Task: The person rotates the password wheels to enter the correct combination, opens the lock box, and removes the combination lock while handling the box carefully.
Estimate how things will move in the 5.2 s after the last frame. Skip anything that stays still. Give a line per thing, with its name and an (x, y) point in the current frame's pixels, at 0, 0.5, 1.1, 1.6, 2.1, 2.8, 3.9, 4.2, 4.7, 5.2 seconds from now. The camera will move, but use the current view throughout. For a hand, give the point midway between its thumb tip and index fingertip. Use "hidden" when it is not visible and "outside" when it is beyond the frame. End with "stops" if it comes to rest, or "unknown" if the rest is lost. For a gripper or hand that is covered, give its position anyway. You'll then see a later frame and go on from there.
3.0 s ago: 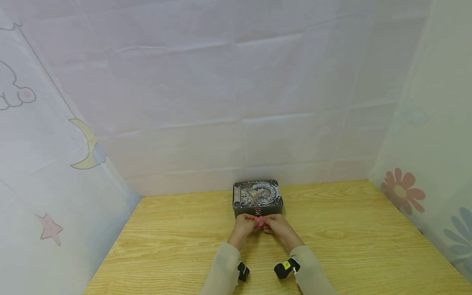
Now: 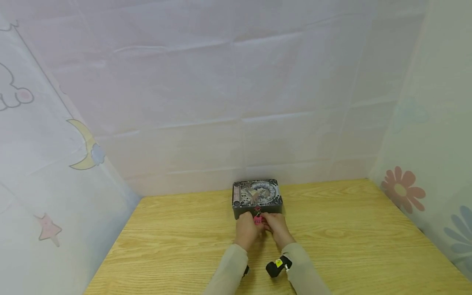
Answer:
left hand: (264, 224) (262, 225) (262, 225) (262, 225) (262, 226) (264, 228) (264, 228) (260, 226) (258, 224) (252, 216)

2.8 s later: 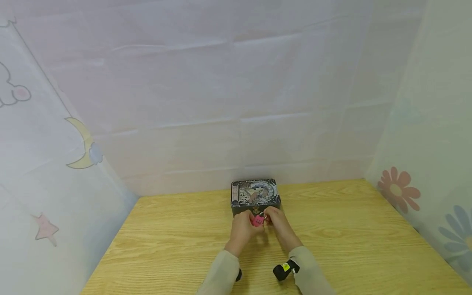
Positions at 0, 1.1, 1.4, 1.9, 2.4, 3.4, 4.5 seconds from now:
pink combination padlock: (258, 220) (257, 221) (253, 219) (251, 218) (249, 217) (224, 221) (223, 225)
left hand: (262, 227) (263, 228) (259, 225) (256, 223) (251, 215) (225, 220) (225, 225)
right hand: (271, 216) (268, 216) (264, 214) (262, 216) (258, 215) (233, 223) (230, 229)

